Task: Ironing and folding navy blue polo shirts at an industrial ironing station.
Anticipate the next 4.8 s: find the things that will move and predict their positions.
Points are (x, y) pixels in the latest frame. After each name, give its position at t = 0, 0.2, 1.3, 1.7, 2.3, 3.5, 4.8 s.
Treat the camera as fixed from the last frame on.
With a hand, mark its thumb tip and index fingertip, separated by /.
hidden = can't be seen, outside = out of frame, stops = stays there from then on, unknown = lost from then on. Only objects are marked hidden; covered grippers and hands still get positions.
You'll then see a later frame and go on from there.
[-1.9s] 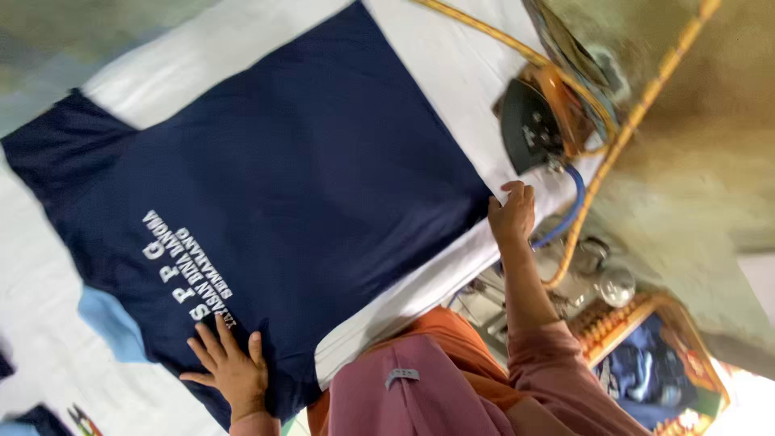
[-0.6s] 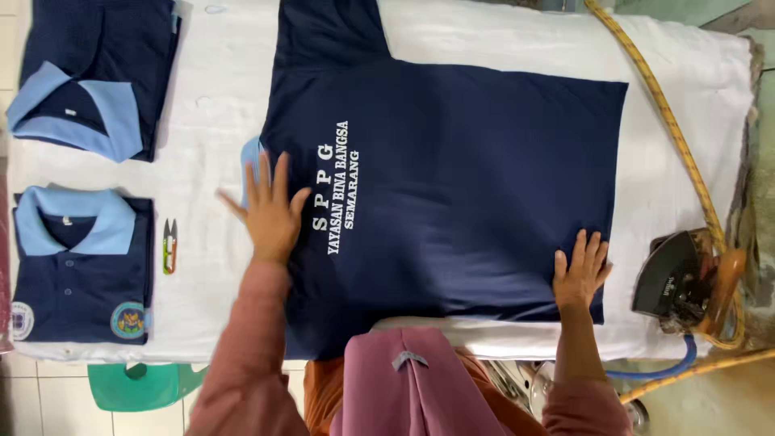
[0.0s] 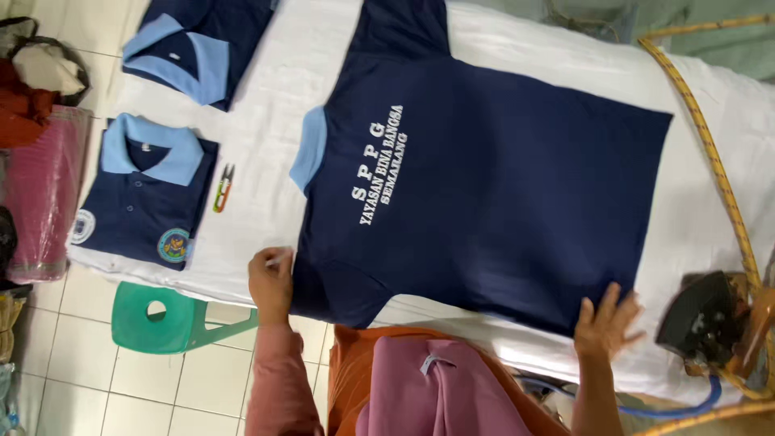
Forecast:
navy polo shirt with white back lettering: (466, 194) (472, 194) (470, 189) (467, 167) (475, 149) (477, 146) (482, 144)
left hand: (292, 252)/(274, 252) (282, 305)/(240, 310) (222, 294)/(240, 283) (285, 132)/(306, 133) (333, 189)/(343, 176) (317, 196)/(313, 195) (366, 183)/(340, 152)
right hand: (588, 298)/(616, 284) (590, 312)/(615, 299) (668, 310)/(667, 298) (641, 227)/(652, 234) (422, 197)/(421, 177) (452, 128)/(447, 118) (598, 219)/(612, 205)

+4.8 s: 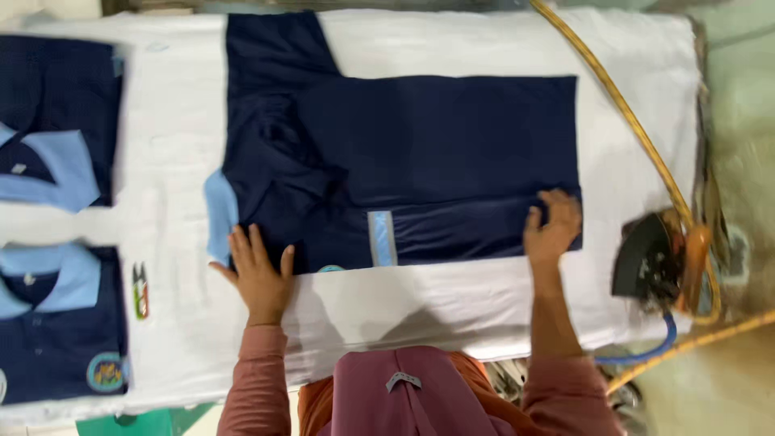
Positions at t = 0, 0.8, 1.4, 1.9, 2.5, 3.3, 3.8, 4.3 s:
navy polo shirt with white back lettering: (400, 170) (369, 191) (383, 189) (387, 197) (375, 185) (387, 178) (404, 176) (401, 180)
left hand: (292, 247)/(253, 225) (268, 233)/(257, 220) (303, 210)/(305, 196) (244, 256)/(272, 225) (293, 246)/(286, 229) (260, 252)/(237, 231) (252, 259)/(247, 249) (238, 274)/(230, 252)
right hand: (530, 208)/(538, 194) (372, 167)/(353, 153) (354, 243)/(326, 232) (341, 252)/(333, 244) (359, 233)/(350, 207) (398, 28)/(387, 14) (568, 84)/(571, 77) (551, 237)/(538, 224)

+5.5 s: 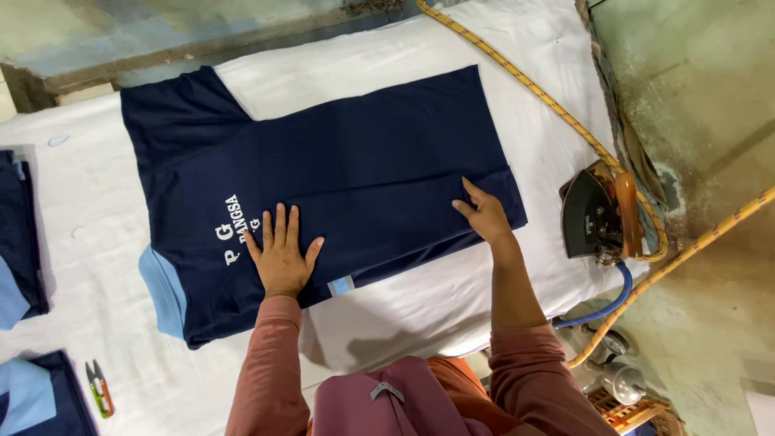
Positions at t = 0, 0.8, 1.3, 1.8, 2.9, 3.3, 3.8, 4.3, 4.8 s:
navy polo shirt with white back lettering: (339, 194) (340, 190) (339, 193) (345, 191) (343, 213) (345, 215) (334, 215) (352, 226) (337, 233)
left hand: (322, 238)/(294, 206) (205, 357)/(181, 356) (192, 349)/(184, 351) (199, 291)/(176, 269) (159, 227)/(161, 228) (161, 232)/(166, 223) (159, 228)/(161, 224) (154, 223)/(162, 224) (282, 223)/(276, 212)
right hand: (454, 202)/(460, 178) (423, 211)/(435, 181) (422, 211)/(435, 182) (432, 199)/(435, 180) (470, 163)/(451, 155) (352, 117)/(344, 104) (279, 140)/(264, 138) (324, 308)/(321, 306) (497, 192)/(492, 191)

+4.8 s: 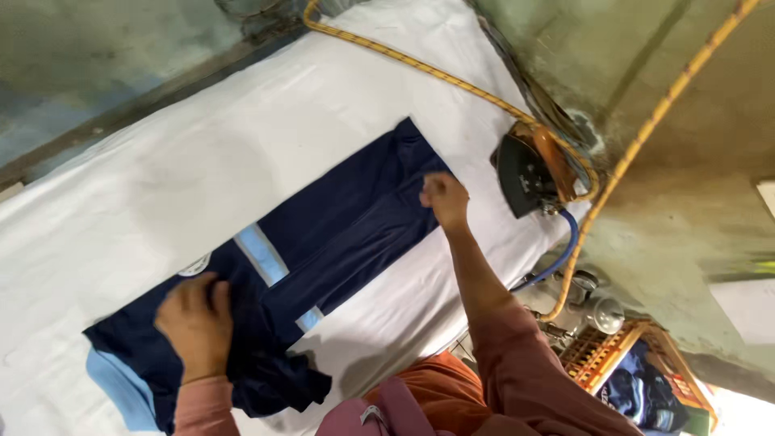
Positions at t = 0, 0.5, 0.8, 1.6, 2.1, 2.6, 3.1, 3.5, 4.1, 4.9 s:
left hand: (221, 282)/(210, 274) (266, 295)/(257, 281) (184, 288)/(189, 282) (123, 339)/(123, 331) (120, 355)/(136, 337) (122, 367)/(135, 333) (122, 363)/(136, 332) (117, 367)/(136, 332) (122, 369)/(139, 334) (133, 334)/(134, 327)
right hand: (429, 183)/(424, 183) (443, 171)/(450, 161) (396, 155)/(400, 137) (302, 357)/(292, 353) (365, 309)/(360, 303) (402, 277)/(414, 276) (418, 199)/(428, 215) (393, 228)/(401, 228) (371, 215)/(387, 209) (401, 206)/(394, 183)

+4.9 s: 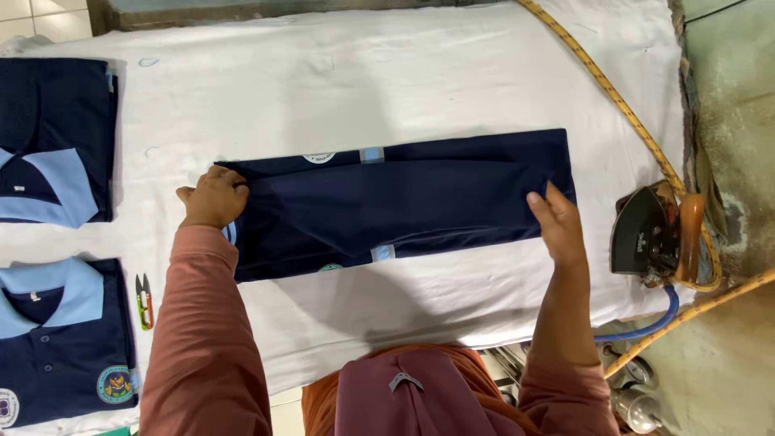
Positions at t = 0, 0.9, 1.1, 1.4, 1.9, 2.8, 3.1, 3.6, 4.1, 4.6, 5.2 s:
black steam iron with wooden handle: (651, 234) (651, 234) (651, 234) (651, 234) (651, 234) (600, 212) (441, 190) (489, 189) (564, 150) (561, 247) (657, 220)
left hand: (243, 186)/(243, 182) (384, 242)/(354, 203) (368, 223)/(332, 183) (249, 166)/(222, 148) (372, 215)/(347, 185) (404, 245)/(385, 212) (403, 244)/(382, 210) (447, 216)/(431, 183) (451, 218)/(439, 182) (452, 223)/(437, 187) (495, 236)/(495, 193)
right hand: (533, 194)/(535, 170) (474, 179)/(493, 150) (475, 179)/(493, 151) (476, 176)/(492, 147) (476, 177)/(492, 149) (594, 206)/(620, 189) (448, 183)/(456, 147) (500, 184)/(505, 162) (587, 140)/(591, 124) (581, 252)/(583, 233) (668, 211)/(734, 197)

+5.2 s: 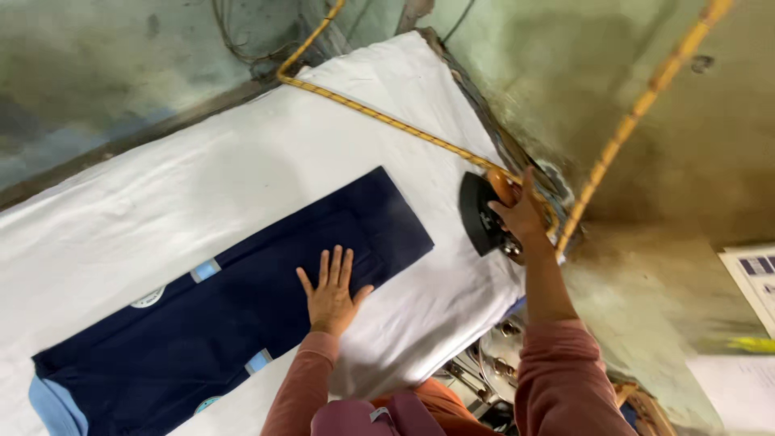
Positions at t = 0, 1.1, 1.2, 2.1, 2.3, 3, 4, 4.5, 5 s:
navy polo shirt with white back lettering: (236, 309) (216, 325) (201, 336) (192, 339) (200, 333) (171, 366) (124, 393) (138, 383) (176, 349)
left hand: (370, 287)/(350, 251) (328, 275)/(316, 255) (267, 287)/(275, 265) (293, 305)/(263, 284) (295, 303)/(266, 283) (270, 327)/(258, 301) outside outside (66, 385)/(45, 352)
right hand: (490, 205)/(531, 173) (323, 244)/(333, 212) (288, 285)/(289, 247) (319, 263)/(325, 233) (351, 296)/(364, 287) (323, 248)/(309, 214) (66, 341)/(56, 324) (68, 368)/(60, 353) (275, 338)/(268, 311)

